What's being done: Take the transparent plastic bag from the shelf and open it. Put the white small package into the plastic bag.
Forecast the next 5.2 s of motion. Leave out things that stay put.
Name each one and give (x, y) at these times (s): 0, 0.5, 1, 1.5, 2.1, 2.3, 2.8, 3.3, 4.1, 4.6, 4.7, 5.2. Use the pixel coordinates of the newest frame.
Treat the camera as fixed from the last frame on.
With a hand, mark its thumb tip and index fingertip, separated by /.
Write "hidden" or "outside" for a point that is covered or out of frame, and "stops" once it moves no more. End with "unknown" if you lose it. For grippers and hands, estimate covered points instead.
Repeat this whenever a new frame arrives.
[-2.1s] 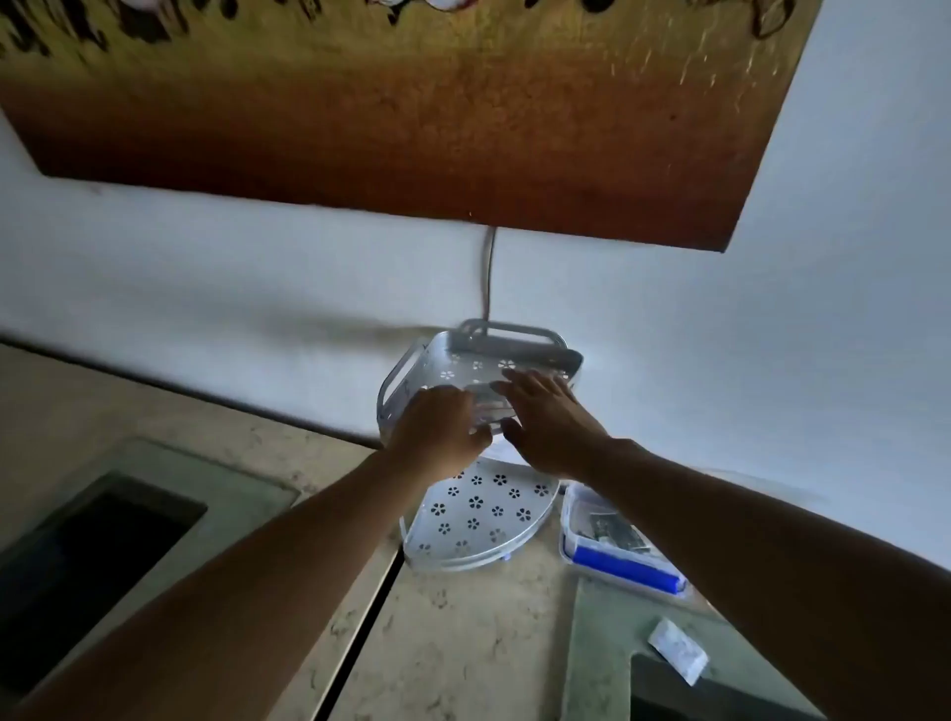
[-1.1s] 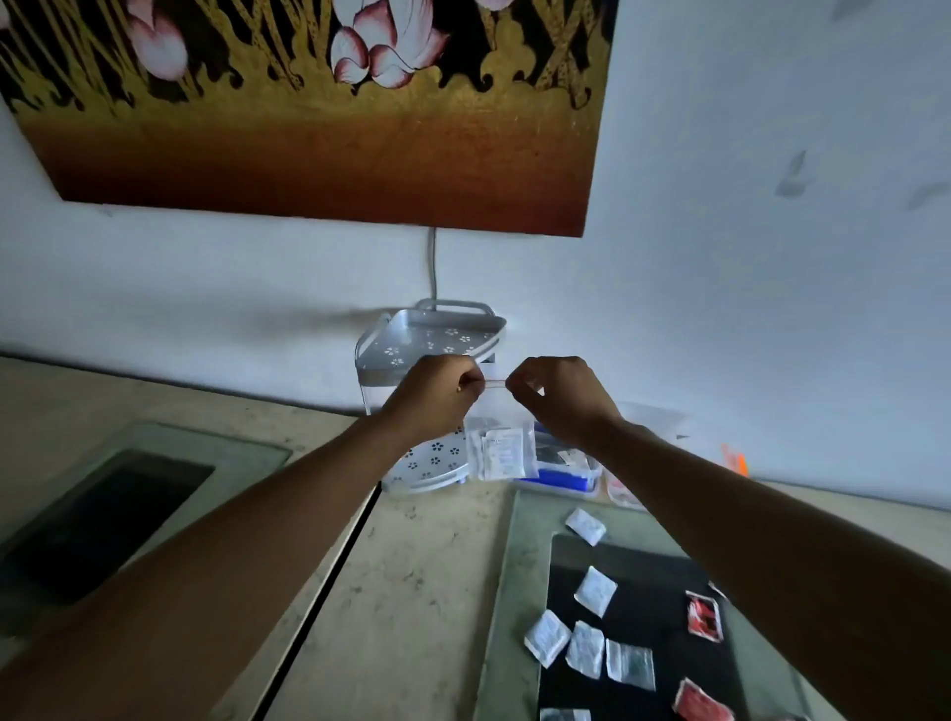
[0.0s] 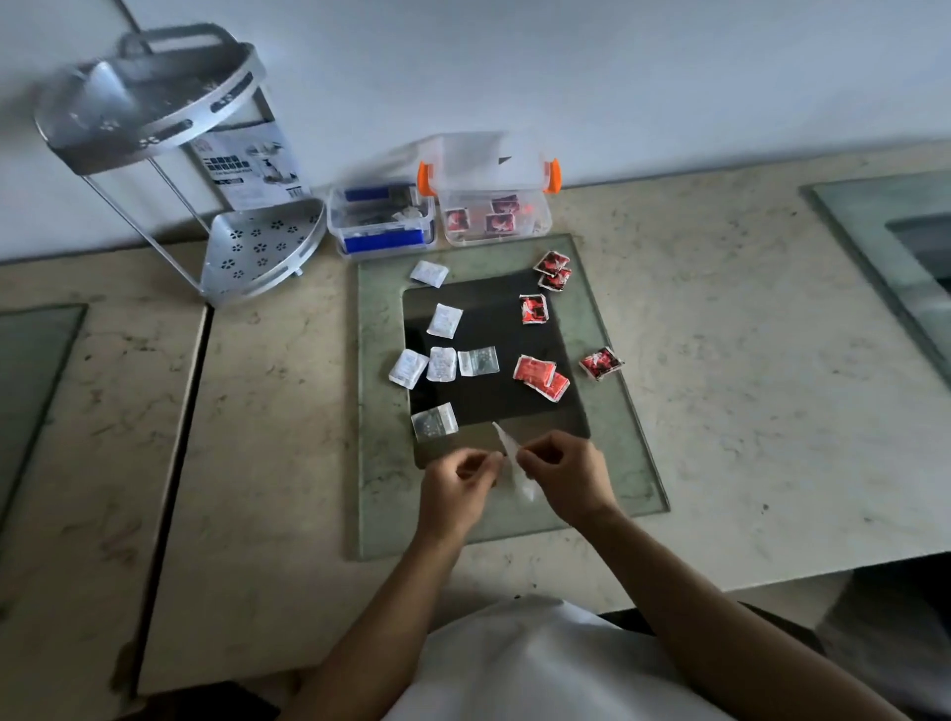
transparent zip bag: (516, 464) (497, 465) (506, 493) (506, 478) (505, 467) (509, 470) (523, 464) (505, 440) (429, 384) (386, 349) (390, 329) (378, 239)
small white and gray packet: hidden hidden hidden hidden hidden hidden hidden (496, 464) (442, 406) (407, 376) (403, 355) (380, 253)
left hand: (500, 453)/(498, 462) (496, 477)/(500, 479) (512, 493)/(507, 504) (504, 470)/(508, 488) (484, 466)/(472, 484) (488, 463)/(476, 485) (476, 497)/(489, 433) (491, 465)/(487, 462) (435, 405)/(441, 410) (401, 363)/(411, 350) (394, 346)/(406, 338) (365, 255)/(374, 264)
right hand: (518, 457)/(522, 462) (493, 486)/(501, 486) (512, 494)/(514, 499) (508, 475)/(512, 487) (537, 456)/(550, 465) (533, 452)/(544, 461) (531, 450)/(525, 465) (545, 408)/(520, 424) (445, 415)/(451, 414) (417, 358)/(420, 348) (413, 343)/(419, 331) (388, 243)/(385, 245)

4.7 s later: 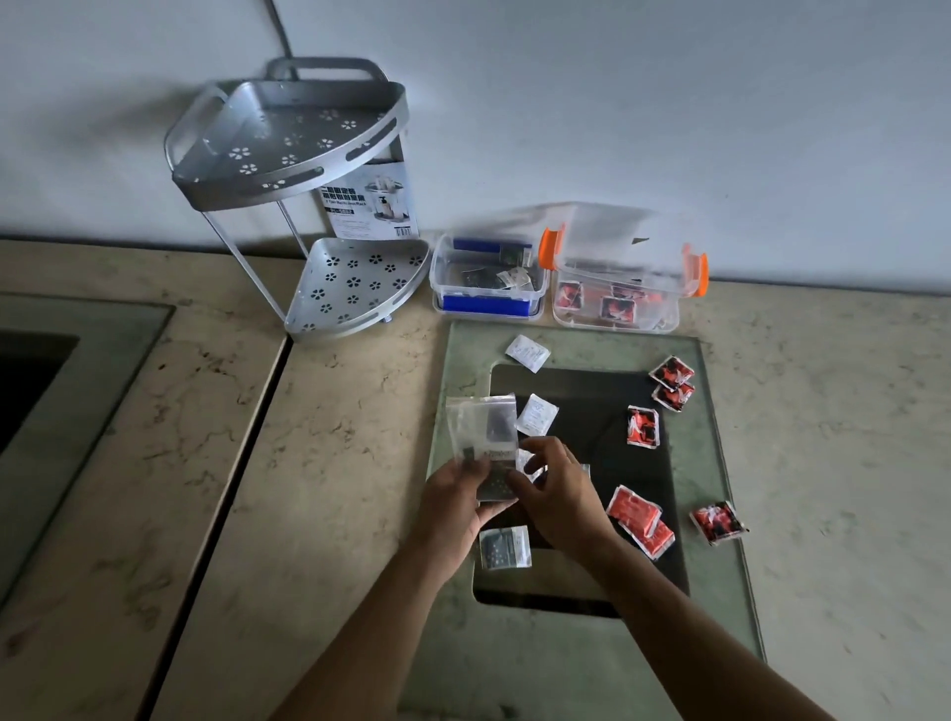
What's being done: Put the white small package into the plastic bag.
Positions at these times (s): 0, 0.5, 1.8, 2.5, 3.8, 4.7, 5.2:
transparent zip bag: (484, 442) (482, 287) (472, 256) (473, 308) outside outside outside
small white and gray packet: (493, 477) (484, 330) hidden hidden hidden hidden hidden
left hand: (486, 463)/(499, 454) (467, 328)/(474, 340) (456, 295)/(464, 296) (459, 313)/(462, 315) (534, 547)/(526, 548) (695, 634)/(696, 624) (822, 720)/outside
right hand: (509, 470)/(518, 452) (497, 322)/(492, 325) (497, 297)/(504, 279) (484, 310)/(476, 310) (574, 532)/(573, 552) (720, 632)/(727, 656) (884, 720)/outside

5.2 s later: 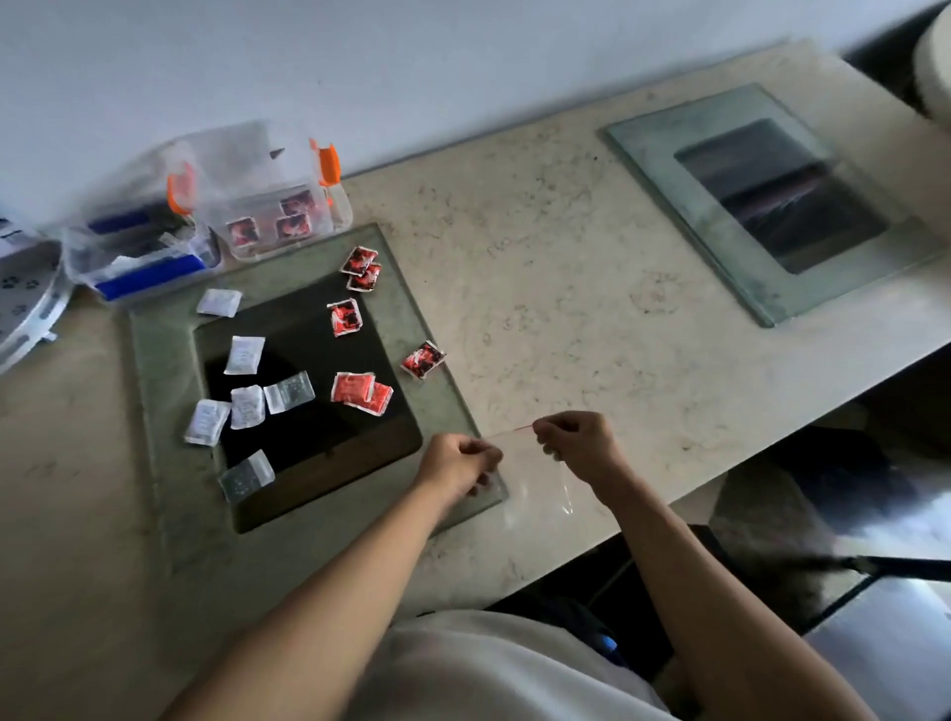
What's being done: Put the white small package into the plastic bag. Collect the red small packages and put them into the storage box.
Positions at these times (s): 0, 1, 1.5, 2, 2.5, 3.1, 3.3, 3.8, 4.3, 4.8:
transparent zip bag: (535, 473) (484, 438) stops
small red packet: (423, 360) (423, 360) (430, 364) (357, 430) (321, 455) (334, 455) (333, 455) hidden hidden hidden
small red packet: (376, 398) (376, 398) (376, 398) (376, 398) (366, 406) (353, 417) (348, 429) (330, 460) (331, 451) hidden
small red packet: (352, 388) (352, 388) (352, 388) (352, 388) (352, 388) (352, 388) (352, 388) (366, 394) (341, 404) (335, 444)
left hand: (499, 453)/(496, 455) (413, 435)/(421, 431) (362, 422)/(370, 420) (340, 400)/(363, 401) (315, 443)/(318, 430) (310, 438)/(326, 432) (313, 429)/(329, 427) (330, 452)/(327, 433) (304, 425)/(333, 423) (311, 423)/(337, 419)
right hand: (538, 429)/(535, 435) (451, 396)/(443, 386) (426, 355)/(444, 344) (358, 419)/(367, 427) (357, 405)/(353, 372) (364, 409)/(361, 425) (357, 429)/(359, 426) (362, 401)/(376, 374) (329, 406)/(343, 405) (355, 442)/(325, 451)

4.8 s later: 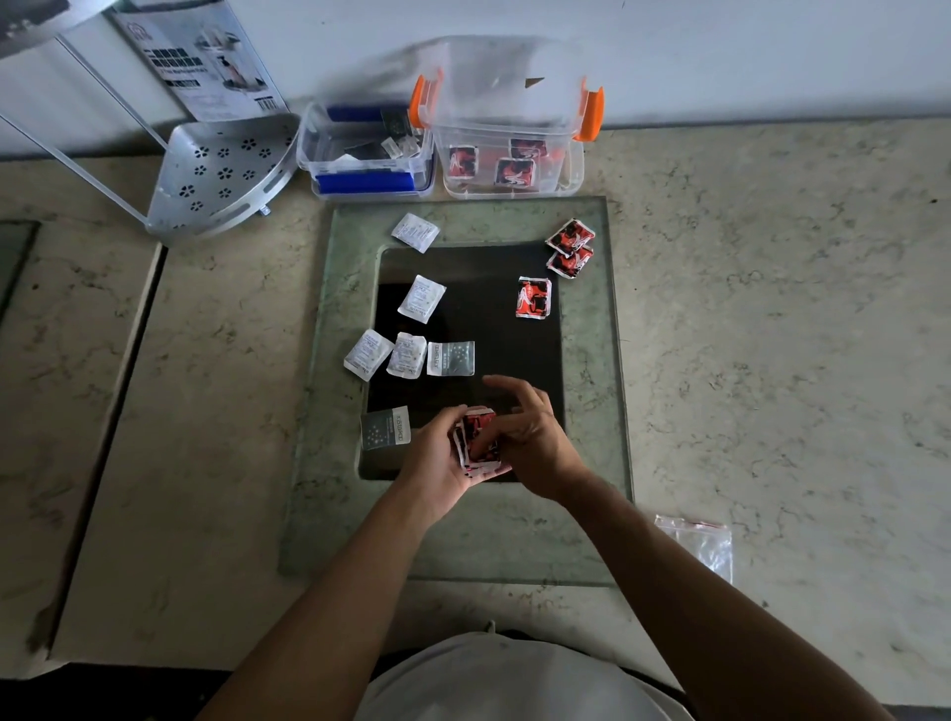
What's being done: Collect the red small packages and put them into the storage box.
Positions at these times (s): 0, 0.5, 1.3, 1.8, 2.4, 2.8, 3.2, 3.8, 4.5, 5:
small red packet: (480, 439) (492, 385) (491, 331) hidden hidden hidden hidden hidden hidden hidden
small red packet: (533, 297) (533, 297) (549, 319) (515, 288) (517, 289) hidden hidden hidden hidden hidden
small red packet: (571, 236) (571, 236) (571, 236) (571, 236) (573, 233) (528, 282) (524, 286) hidden hidden hidden
small red packet: (569, 262) (569, 262) (569, 262) (569, 262) (569, 262) (569, 262) (567, 263) (519, 275) (509, 60) (497, 116)
left hand: (467, 409)/(491, 413) (491, 377)/(500, 356) (495, 320)/(501, 314) (521, 290)/(526, 276) (507, 251)/(531, 266) (512, 245)/(544, 273) (519, 267)/(535, 269) (516, 255)/(527, 252) (494, 70)/(493, 69) (477, 127)/(481, 123)
right hand: (502, 448)/(474, 451) (542, 338)/(529, 329) (548, 304)/(561, 301) (536, 273)/(536, 294) (572, 237)/(582, 229) (537, 273)/(534, 242) (561, 267)/(580, 251) (523, 252)/(525, 233) (518, 79)/(527, 65) (500, 102)/(504, 110)

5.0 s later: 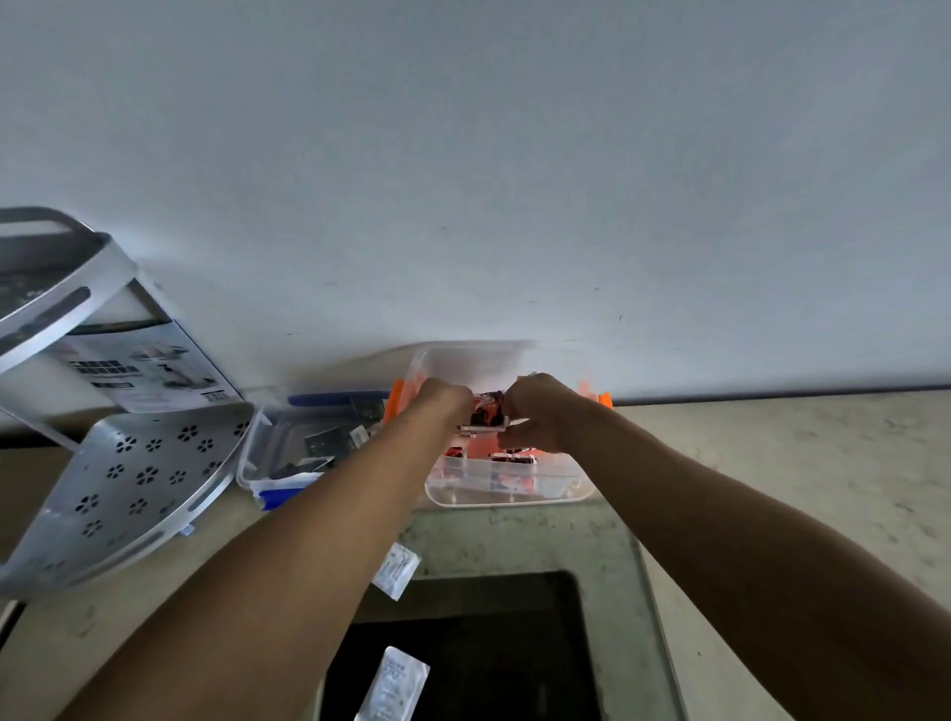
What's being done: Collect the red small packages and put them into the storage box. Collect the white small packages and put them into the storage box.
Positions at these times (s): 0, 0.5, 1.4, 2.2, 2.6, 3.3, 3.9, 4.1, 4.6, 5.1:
left hand: (464, 419)/(467, 409) (457, 399)/(465, 395) outside outside outside outside outside outside outside outside
right hand: (493, 408)/(496, 407) (522, 397)/(518, 398) outside outside outside outside outside outside outside outside

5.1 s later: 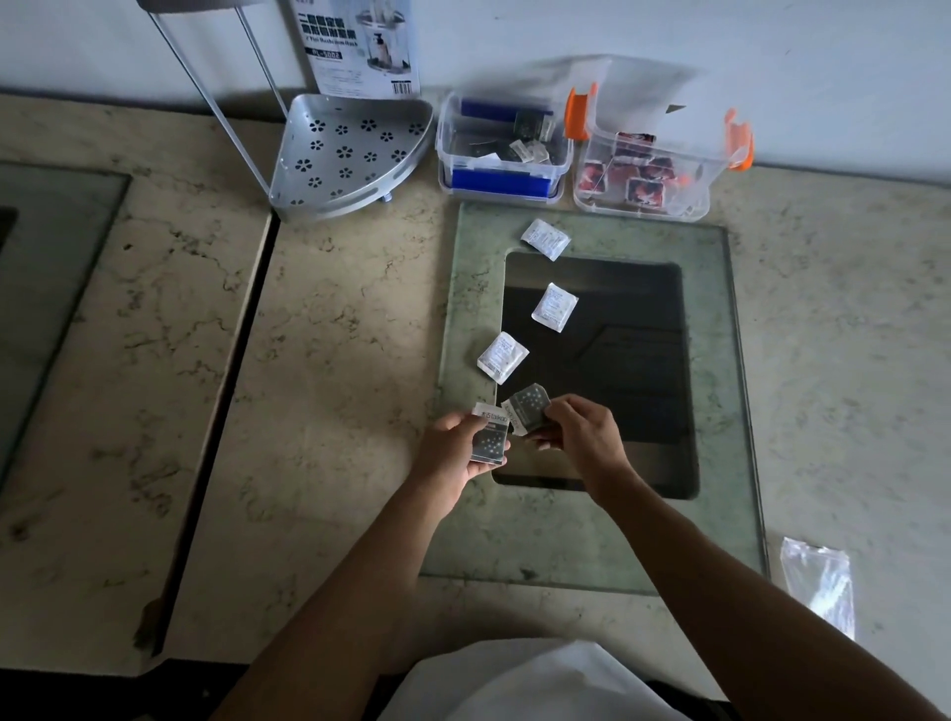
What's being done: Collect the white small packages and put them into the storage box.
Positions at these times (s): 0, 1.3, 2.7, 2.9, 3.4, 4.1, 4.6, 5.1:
small white and gray packet: (528, 409) (452, 395) hidden hidden hidden hidden hidden hidden
small white and gray packet: (502, 357) (499, 357) (477, 381) (484, 353) (484, 340) (504, 369) hidden hidden
small white and gray packet: (554, 306) (554, 306) (554, 306) (554, 306) (545, 312) (535, 354) (506, 326) (488, 287)
left hand: (486, 424)/(494, 422) (448, 398)/(451, 370) (473, 386)/(479, 374) (482, 357)/(491, 340) (483, 343)/(491, 329) (505, 366)/(515, 353) (508, 322)/(508, 311) (483, 287)/(493, 276)
right hand: (551, 410)/(536, 418) (499, 375)/(511, 354) (487, 392)/(499, 407) (499, 364)/(512, 380) (543, 321)/(550, 297) (545, 362)/(550, 353) (530, 319)/(531, 335) (533, 249)/(547, 226)

